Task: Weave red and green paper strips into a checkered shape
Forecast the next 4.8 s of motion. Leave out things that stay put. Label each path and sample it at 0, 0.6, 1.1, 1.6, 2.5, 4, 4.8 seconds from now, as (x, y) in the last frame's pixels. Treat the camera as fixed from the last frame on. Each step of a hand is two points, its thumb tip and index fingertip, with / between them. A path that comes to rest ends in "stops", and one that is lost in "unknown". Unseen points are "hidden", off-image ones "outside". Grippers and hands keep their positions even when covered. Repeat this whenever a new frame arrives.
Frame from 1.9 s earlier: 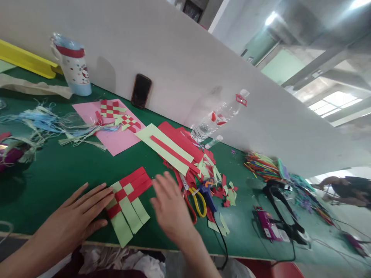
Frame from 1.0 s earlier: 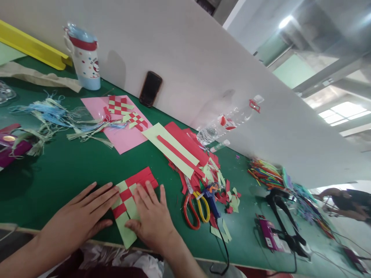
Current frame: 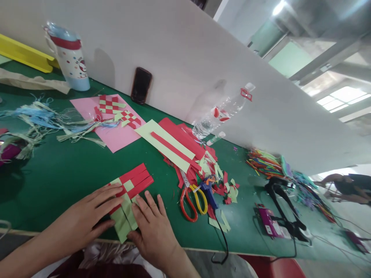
red and green woven paper with long loose strips: (126, 198) (124, 199) (124, 203) (127, 201) (128, 201) (131, 184) (128, 191)
left hand: (113, 215)/(126, 199) (102, 219)/(116, 201) (101, 227)/(113, 202) (108, 222)/(123, 220) (112, 213)/(127, 208) (131, 185)/(130, 176) (132, 195)/(129, 186)
right hand: (129, 231)/(129, 206) (122, 253)/(119, 227) (128, 243)/(121, 240) (134, 236)/(127, 232) (149, 222)/(137, 224) (160, 205)/(155, 179) (154, 186)/(155, 183)

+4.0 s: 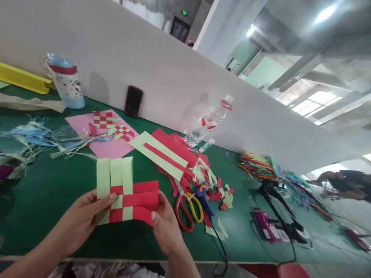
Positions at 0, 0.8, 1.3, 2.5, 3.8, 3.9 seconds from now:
red and green woven paper with long loose strips: (123, 195) (120, 203) (118, 208) (128, 209) stops
left hand: (123, 196)/(122, 188) (123, 206)/(122, 198) (121, 196)/(122, 195) (117, 224)/(130, 209) (119, 217)/(125, 215) (120, 216)/(127, 212)
right hand: (150, 213)/(147, 189) (146, 196)/(148, 193) (138, 204)/(143, 207) (149, 205)/(148, 193) (134, 191)/(135, 178) (133, 190)/(132, 184)

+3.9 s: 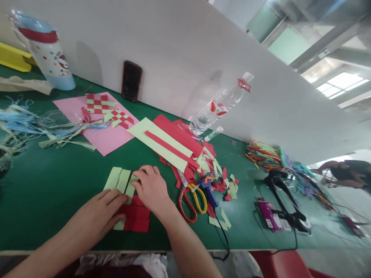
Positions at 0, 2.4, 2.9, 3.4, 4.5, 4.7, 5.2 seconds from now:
blue hot glue gun: (208, 190) (207, 187) (216, 185) (220, 188) (156, 203) (156, 203) (182, 187)
left hand: (121, 208)/(129, 203) (114, 209)/(122, 201) unknown
right hand: (134, 181)/(133, 175) (208, 194)/(209, 186) (214, 194)/(218, 186) (215, 194)/(207, 199) (150, 210)/(149, 203) (150, 210)/(149, 201) (175, 194)/(169, 200)

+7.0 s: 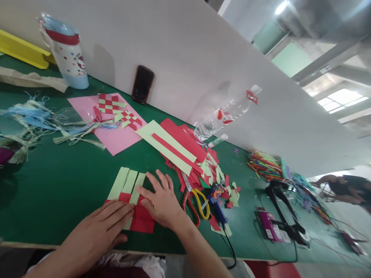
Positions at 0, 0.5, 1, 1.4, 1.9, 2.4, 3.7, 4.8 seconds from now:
red and green woven paper with long loose strips: (131, 199) (132, 202) (136, 204) (129, 205) (125, 203) (124, 230) (128, 206) (130, 201)
left hand: (127, 233)/(134, 213) (126, 225)/(135, 205) (127, 226)/(142, 191) (116, 217)/(127, 188) (107, 238)/(119, 205) (94, 245)/(111, 236) (139, 184)/(137, 186) (139, 186)/(133, 185)
right hand: (141, 199)/(136, 186) (140, 223)/(141, 202) (136, 231)/(141, 205) (137, 230)/(142, 202) (128, 228)/(133, 197) (138, 257)/(135, 231) (145, 182)/(145, 186) (146, 191)/(147, 186)

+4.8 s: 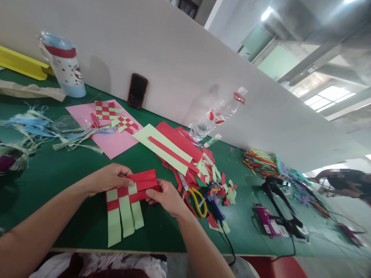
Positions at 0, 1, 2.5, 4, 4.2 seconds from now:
red and green woven paper with long loose strips: (128, 201) (128, 197) (119, 194) (128, 195) (128, 195)
left hand: (136, 186)/(130, 186) (132, 274)/(152, 229) outside/(154, 227) (132, 277)/(153, 225) (126, 271)/(147, 228)
right hand: (143, 190)/(144, 187) (140, 196)/(140, 193) (113, 203)/(117, 204) (146, 198)/(144, 181) (150, 196)/(147, 181)

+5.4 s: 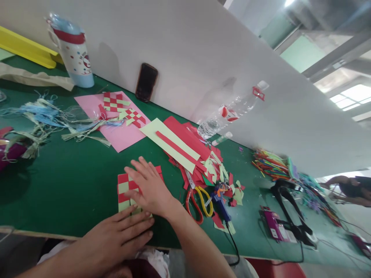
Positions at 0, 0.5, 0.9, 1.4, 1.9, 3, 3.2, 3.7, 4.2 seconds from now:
red and green woven paper with long loose strips: (129, 190) (135, 194) (136, 195) (139, 187) (140, 181) (136, 186) (136, 187) (135, 189) (134, 184)
left hand: (131, 267)/(152, 234) (127, 182)/(129, 173) (128, 180)/(127, 174) (132, 181)/(134, 175) (130, 178)/(132, 172) (144, 174)/(144, 171) (144, 177)/(144, 174) (146, 180)/(143, 179) (143, 174)/(141, 173)
right hand: (127, 191)/(126, 169) (135, 233)/(131, 218) (136, 235)/(132, 220) (170, 179)/(172, 161) (145, 187)/(145, 181) (142, 182)/(144, 175) (147, 169)/(150, 168) (147, 167)/(150, 170) (145, 185)/(147, 188)

